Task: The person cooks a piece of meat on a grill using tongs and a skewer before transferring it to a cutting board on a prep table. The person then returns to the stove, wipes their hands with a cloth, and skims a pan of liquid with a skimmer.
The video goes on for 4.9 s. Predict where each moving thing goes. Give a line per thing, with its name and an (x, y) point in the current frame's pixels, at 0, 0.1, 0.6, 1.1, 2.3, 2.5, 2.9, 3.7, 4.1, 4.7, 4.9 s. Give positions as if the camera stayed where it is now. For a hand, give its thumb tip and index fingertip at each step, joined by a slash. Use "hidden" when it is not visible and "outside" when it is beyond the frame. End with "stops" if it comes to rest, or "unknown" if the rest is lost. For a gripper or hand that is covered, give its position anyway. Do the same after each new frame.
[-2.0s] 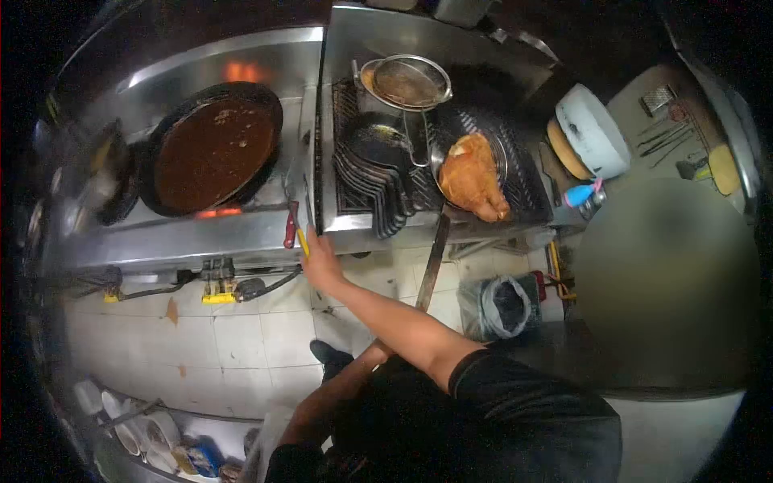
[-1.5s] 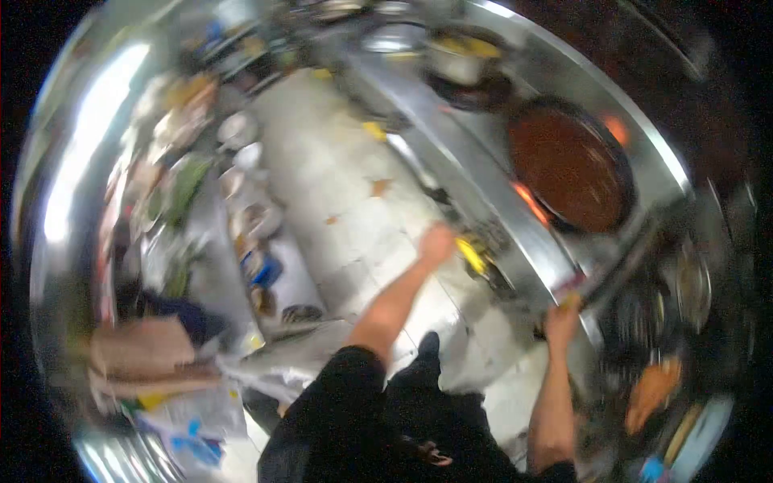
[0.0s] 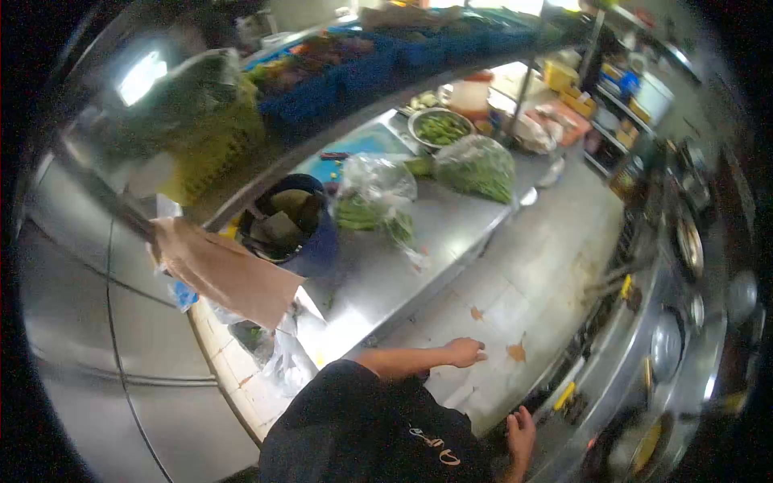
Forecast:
left hand: (480, 360)/(481, 348) (490, 335)/(489, 319) (434, 291)/(426, 293) (455, 1)/outside outside outside unknown
right hand: (510, 419)/(521, 408) (517, 400)/(527, 388) (534, 300)/(534, 283) (518, 277)/(514, 260) outside outside outside unknown

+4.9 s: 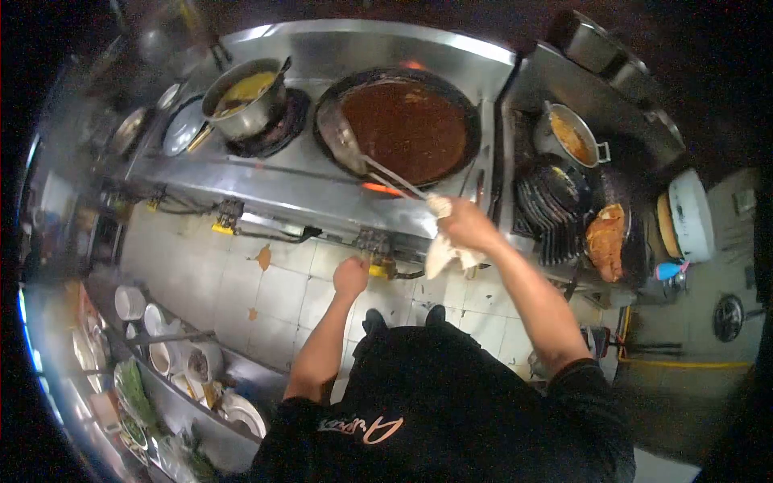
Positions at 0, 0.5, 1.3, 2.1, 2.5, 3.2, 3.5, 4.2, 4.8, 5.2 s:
wire mesh skimmer: (344, 140) (387, 113) (420, 95) (509, 88) (593, 143) (590, 133) (587, 132) (348, 138) (407, 101) (407, 95)
white cloth: (443, 242) (466, 192) (512, 181) (559, 216) (576, 223) (577, 233) (578, 231) (453, 225) (497, 162) (517, 181)
left hand: (366, 262)/(358, 268) (378, 277)/(368, 284) (339, 329)/(330, 334) (327, 333)/(325, 331) (340, 312)/(338, 310) (347, 323)/(346, 325) (339, 326)/(337, 324) (338, 339)/(336, 342) (336, 334)/(333, 340) (341, 337)/(336, 339)
right hand: (443, 222)/(441, 216) (468, 173)/(467, 169) (521, 170)/(522, 160) (569, 209)/(572, 200) (591, 211)/(585, 216) (593, 215)/(588, 222) (590, 215)/(588, 219) (449, 205)/(450, 204) (502, 160)/(501, 157) (524, 174)/(524, 168)

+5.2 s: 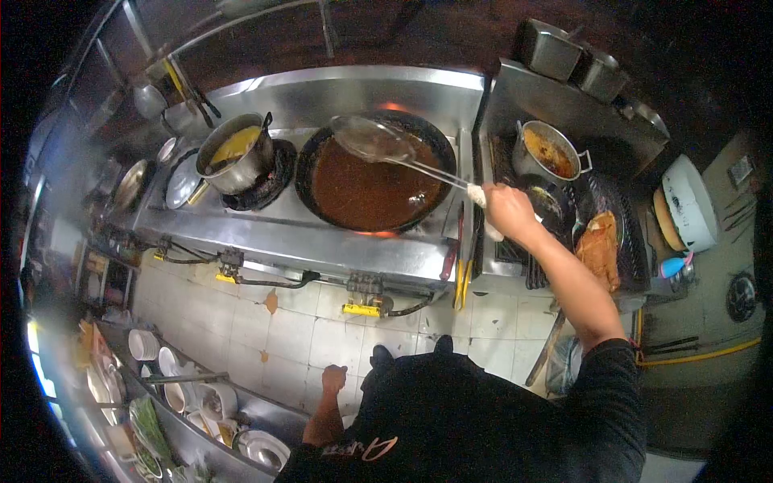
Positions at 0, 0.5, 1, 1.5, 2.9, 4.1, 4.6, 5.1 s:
wire mesh skimmer: (376, 141) (354, 184) (390, 162) (406, 160) (576, 140) (334, 189) (374, 150) (351, 155)
white cloth: (486, 213) (460, 255) (488, 220) (496, 214) (574, 248) (433, 253) (464, 190) (483, 232)
left hand: (345, 374)/(341, 376) (342, 373)/(340, 380) (347, 308)/(346, 314) (364, 307)/(361, 309) (345, 352)/(343, 351) (347, 375)/(345, 375) (343, 377)/(341, 386) (350, 368)/(343, 373)
right hand: (492, 204)/(491, 198) (457, 235)/(459, 232) (492, 208)/(493, 204) (510, 217)/(511, 214) (583, 233)/(581, 239) (430, 235)/(432, 231) (470, 188)/(471, 187) (483, 211)/(481, 206)

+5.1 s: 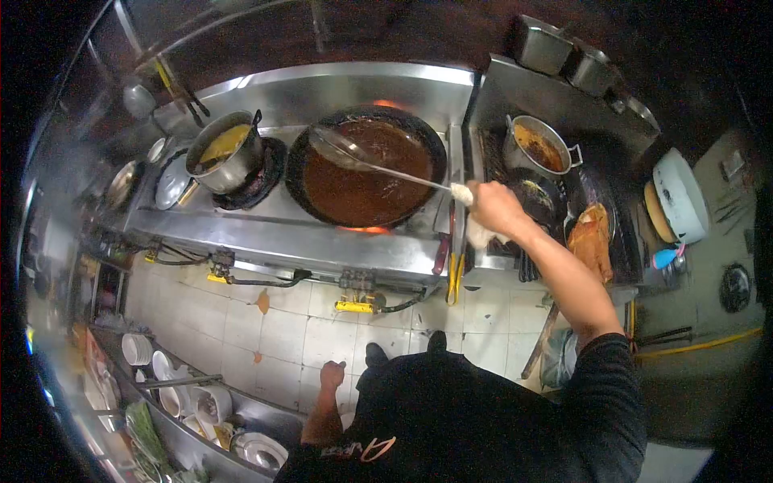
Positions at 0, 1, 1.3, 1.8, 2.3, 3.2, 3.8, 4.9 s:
wire mesh skimmer: (342, 150) (396, 147) (398, 147) (420, 160) (560, 95) (574, 120) (341, 162) (360, 142)
white cloth: (476, 225) (479, 191) (488, 197) (503, 214) (559, 228) (564, 239) (461, 261) (472, 193)
right hand: (475, 204)/(473, 198) (493, 194)/(492, 190) (503, 200)/(504, 198) (518, 215)/(520, 215) (572, 208)/(571, 207) (576, 226)/(573, 225) (458, 237)/(455, 232) (480, 187)/(480, 184)

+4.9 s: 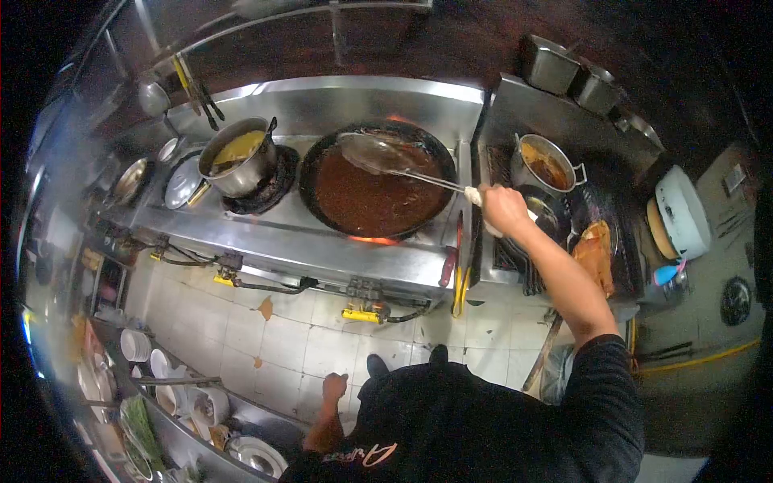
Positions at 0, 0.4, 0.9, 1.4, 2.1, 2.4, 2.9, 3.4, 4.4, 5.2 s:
wire mesh skimmer: (376, 155) (357, 200) (391, 161) (348, 173) (370, 168) (396, 155) (410, 159) (434, 175) (640, 215) (646, 173)
white cloth: (481, 208) (470, 268) (479, 202) (475, 249) (461, 214) (473, 195) (495, 213) (507, 229) (626, 282) (649, 270)
left hand: (346, 380)/(341, 384) (344, 378)/(343, 382) (346, 380)/(341, 387) (346, 376)/(342, 384) (343, 389)/(341, 393) (343, 386)/(341, 391) (344, 375)/(340, 378) (343, 376)/(338, 373) (364, 398)/(355, 404) (388, 377)/(379, 379)
right hand: (488, 202)/(488, 199) (463, 246)/(463, 242) (491, 206)/(491, 203) (476, 230)/(475, 222) (462, 200)/(463, 200) (485, 197)/(485, 194) (509, 215)/(509, 211) (518, 234)/(521, 227) (638, 272)/(635, 272) (649, 280)/(657, 270)

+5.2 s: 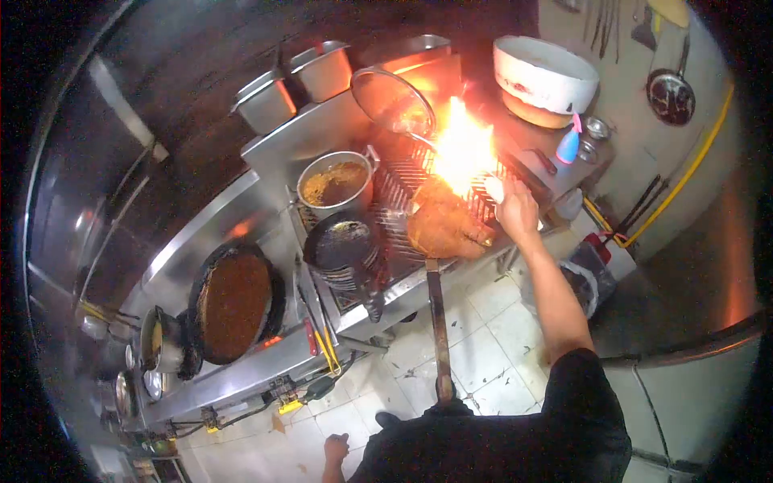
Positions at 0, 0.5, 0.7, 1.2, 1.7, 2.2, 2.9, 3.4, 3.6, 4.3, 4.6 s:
wire mesh skimmer: (395, 105) (186, 262) (175, 333) (208, 321) (199, 297) (198, 350) (209, 301) (189, 356) (195, 334) (206, 296) (199, 303)
white cloth: (495, 190) (315, 320) (270, 365) (274, 326) (258, 294) (286, 368) (268, 300) (274, 379) (253, 334) (264, 297) (260, 303)
left hand: (347, 437)/(344, 442) (330, 441)/(330, 444) (321, 456)/(321, 456) (330, 464)/(329, 463) (325, 464)/(324, 461) (315, 452)/(316, 455) (327, 466)/(325, 462) (315, 451)/(315, 453) (315, 452)/(315, 455) (314, 454)/(312, 453) (308, 447)/(312, 454)
right hand: (506, 199)/(507, 181) (294, 296)/(305, 291) (247, 349)/(261, 345) (262, 315)/(268, 310) (265, 294)/(267, 288) (267, 354)/(271, 349) (273, 299)/(277, 296) (255, 365)/(259, 358) (261, 338)/(266, 333) (272, 297)/(275, 292) (269, 300)/(271, 296)

